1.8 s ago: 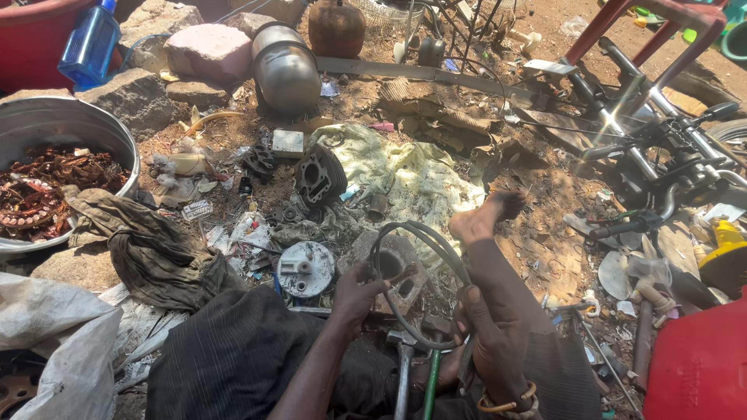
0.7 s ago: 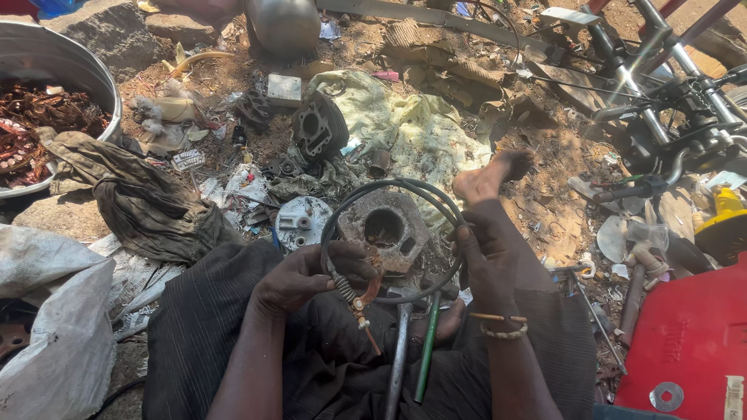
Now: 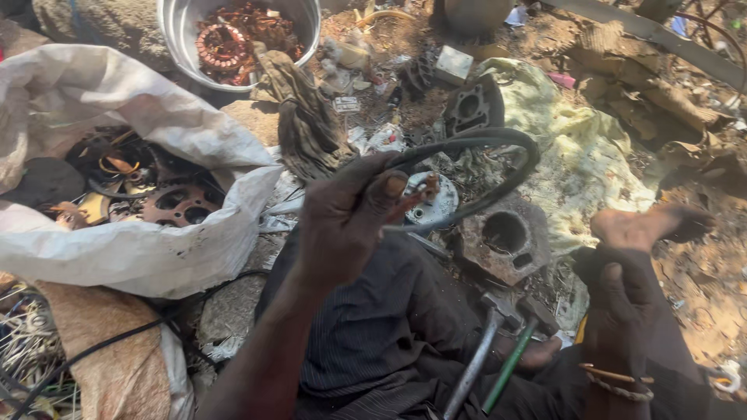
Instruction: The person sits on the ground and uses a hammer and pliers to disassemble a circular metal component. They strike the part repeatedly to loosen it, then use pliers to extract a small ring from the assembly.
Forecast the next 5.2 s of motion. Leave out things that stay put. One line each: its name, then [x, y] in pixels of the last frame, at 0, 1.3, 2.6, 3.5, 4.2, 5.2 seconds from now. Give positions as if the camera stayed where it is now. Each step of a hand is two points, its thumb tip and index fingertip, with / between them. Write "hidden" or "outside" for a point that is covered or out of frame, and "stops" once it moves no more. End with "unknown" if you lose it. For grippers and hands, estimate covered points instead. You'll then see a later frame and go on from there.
coiled black cable: [459, 178] outside [167, 191] stops
round metal hub plate: [430, 203] [430, 203] [430, 203] [444, 201] [457, 139] [437, 110]
dirty olive rag: [306, 123] [306, 123] [333, 143] [343, 167] stops
white woven sack: [131, 175] [146, 178] [206, 217] stops
left hand: [393, 184]/[401, 163] [132, 116]/[101, 122] [313, 117]/[303, 118] [435, 240]/[460, 180] [477, 168]/[438, 110] [475, 113]/[414, 108]
right hand: [618, 266]/[606, 238] [248, 167]/[278, 162] [447, 345]/[447, 335] [456, 330]/[448, 327] [467, 234]/[468, 219] [471, 256]/[475, 243]

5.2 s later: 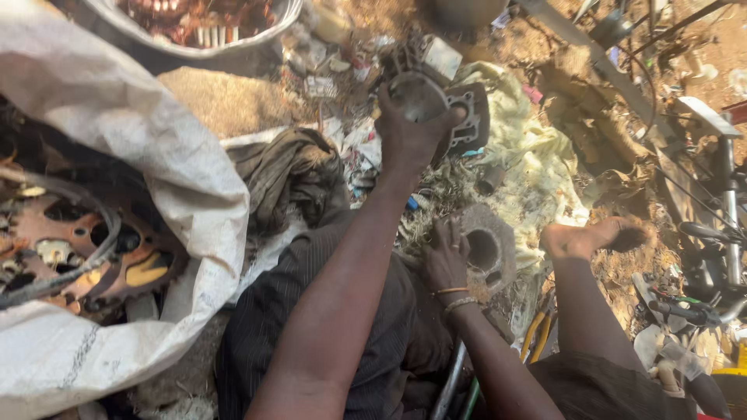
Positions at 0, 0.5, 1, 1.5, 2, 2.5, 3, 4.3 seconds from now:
round metal hub plate: [416, 103] [417, 109] [449, 138] [488, 174] [510, 261] [514, 262] [484, 227] [486, 252]
green-handled hammer: [474, 393] [474, 393] [474, 393] [474, 393] [474, 393] [474, 393] [474, 393] [478, 376]
left hand: [461, 118]/[381, 87] [460, 117]/[381, 81] [494, 124]/[423, 82] [464, 130]/[500, 145] [511, 246]/[513, 246] [520, 253]/[515, 243] [490, 201]/[482, 224] [396, 236]/[393, 236]
right hand: [415, 258]/[420, 243] [537, 170]/[507, 149] [349, 226]/[399, 119] [513, 331]/[501, 320] [510, 320]/[505, 311] [488, 313]/[479, 313] [561, 312]/[552, 308] [467, 341]/[491, 340]

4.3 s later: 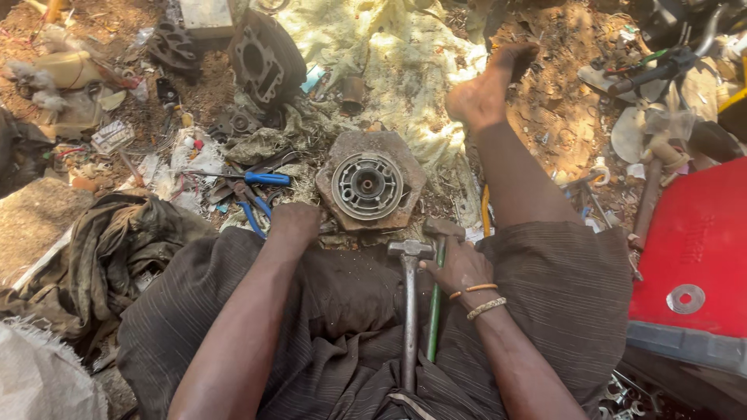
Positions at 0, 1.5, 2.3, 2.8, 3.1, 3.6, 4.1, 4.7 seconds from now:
green-handled hammer: [437, 294] [458, 272] [451, 270] [455, 267] [455, 257] [440, 263] [437, 266] [424, 183]
steel punch: hidden [366, 150] [374, 158] [380, 169] [373, 159] [367, 160] [361, 160] [356, 166]
left hand: [308, 220]/[309, 221] [378, 167]/[366, 141] [389, 174]/[381, 154] [393, 183]/[396, 153] [394, 178]/[394, 153] [393, 178]/[388, 143] [392, 178]/[389, 140] [391, 178]/[392, 156]
right hand: [422, 265]/[447, 246] [451, 231]/[446, 232] [443, 229]/[441, 230] [454, 227]/[450, 223] [468, 218]/[469, 200] [447, 225]/[450, 208] [441, 228]/[447, 209] [432, 183]/[437, 165]

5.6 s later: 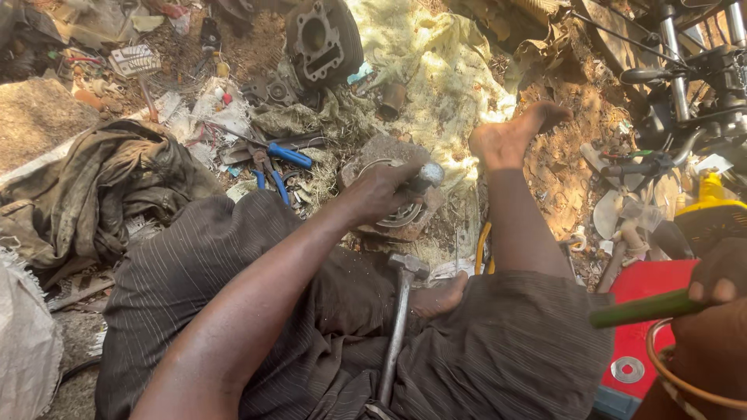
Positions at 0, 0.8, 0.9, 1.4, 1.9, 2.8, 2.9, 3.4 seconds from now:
green-handled hammer: [665, 306] [450, 313] [450, 310] [461, 332] stops
steel punch: [424, 178] [358, 152] [338, 156] [307, 228] stops
blue-handled screwdriver: [275, 149] [275, 149] [275, 149] [310, 147] [450, 251] [479, 259] [477, 257] [465, 238]
left hand: [420, 193]/[430, 167] [357, 164]/[350, 151] [330, 172]/[325, 164] [291, 145]/[291, 139] [410, 240]/[420, 237] [402, 215]/[410, 196] [402, 214]/[410, 201] [393, 201]/[416, 180]
right hand: [587, 182]/[590, 162] [445, 270]/[440, 270] [438, 269]/[430, 272] [433, 256]/[437, 245] [482, 256]/[454, 243] [456, 255]/[460, 242] [454, 251]/[459, 241] [454, 243]/[461, 231]

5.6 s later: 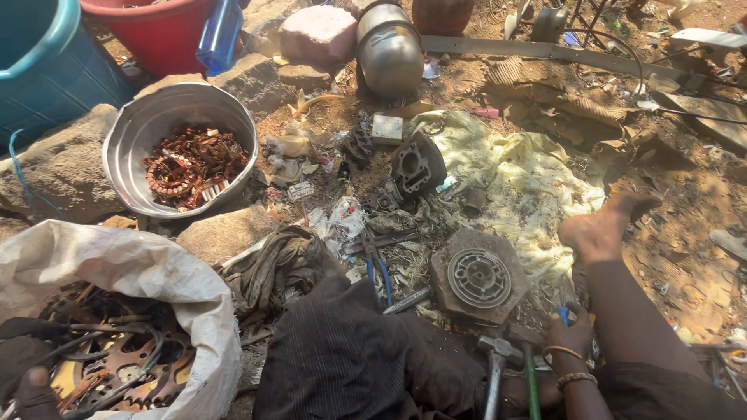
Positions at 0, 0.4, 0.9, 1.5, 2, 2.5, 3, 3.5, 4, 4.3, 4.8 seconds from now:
green-handled hammer: [531, 383] [531, 383] [531, 383] [531, 383] [531, 383] [531, 383] [531, 383] [531, 383] [531, 383] [531, 383] [573, 340]
steel punch: [407, 301] [407, 301] [407, 301] [447, 259] [541, 296] [577, 297] [557, 283] [551, 296] [574, 302] [552, 265] [513, 213]
blue-handled pliers: [377, 271] [377, 271] [377, 271] [377, 271] [370, 242] [404, 198] [508, 281] [506, 302] [532, 311] [513, 275] [481, 232]
blue-handled screwdriver: [564, 314] [572, 324] [573, 310] [575, 285] [575, 285] [575, 285] [575, 285] [575, 285] [575, 285] [575, 285] hidden
left hand: [87, 372]/[61, 363] [390, 222]/[376, 194] [400, 238]/[396, 237] [439, 276]/[427, 270] [390, 264]/[376, 255] [413, 218]/[404, 225] [504, 308]/[490, 310] [509, 328]/[503, 322] [528, 344]/[525, 292] [506, 308]/[492, 266] [484, 267]/[464, 230]
right hand: [574, 298]/[587, 286] [594, 254]/[608, 245] [543, 299]/[551, 294] [511, 293]/[509, 286] [537, 296]/[529, 303] [567, 292]/[562, 290] [572, 284]/[553, 278] [534, 298]/[534, 312] [564, 291]/[556, 306] [562, 303]/[584, 311] [562, 329]/[574, 309]

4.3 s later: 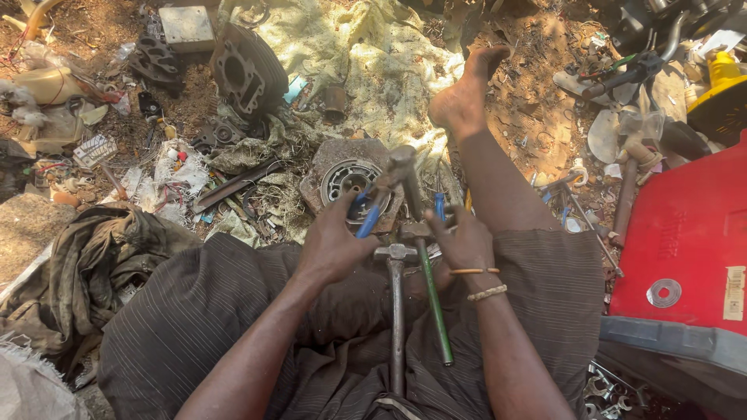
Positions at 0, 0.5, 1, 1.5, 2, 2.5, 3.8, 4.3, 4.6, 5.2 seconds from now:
green-handled hammer: [433, 294] [443, 248] [448, 232] [446, 246] stops
steel-handled hammer: [398, 320] [398, 320] [398, 320] [404, 315] [428, 310] [626, 199] [532, 209] [434, 291] [482, 261] [417, 261]
steel punch: [409, 183] [353, 133] [354, 130] [365, 155] [365, 162] [371, 173] [366, 178] [366, 169] [365, 172] [350, 176]
blue-handled pliers: [372, 205] [322, 166] [325, 158] [343, 175] [342, 181] [343, 190] [339, 198] [341, 195] [341, 197] [330, 205]
left hand: [372, 248]/[348, 200] [337, 209]/[304, 167] [338, 205]/[305, 161] [342, 214]/[312, 165] [348, 204]/[313, 169] [339, 220]/[316, 175] [334, 226]/[313, 185] [333, 229]/[319, 179] [332, 238]/[318, 186] [355, 235]/[310, 188]
right hand: [427, 215]/[448, 213] [432, 233]/[439, 208] [441, 210]/[451, 195] [389, 309]/[417, 296] [406, 271]/[406, 269] [453, 98]/[478, 59] [542, 179]/[533, 161] [430, 254]/[436, 265] [487, 248]/[488, 230] [414, 227]/[411, 226]

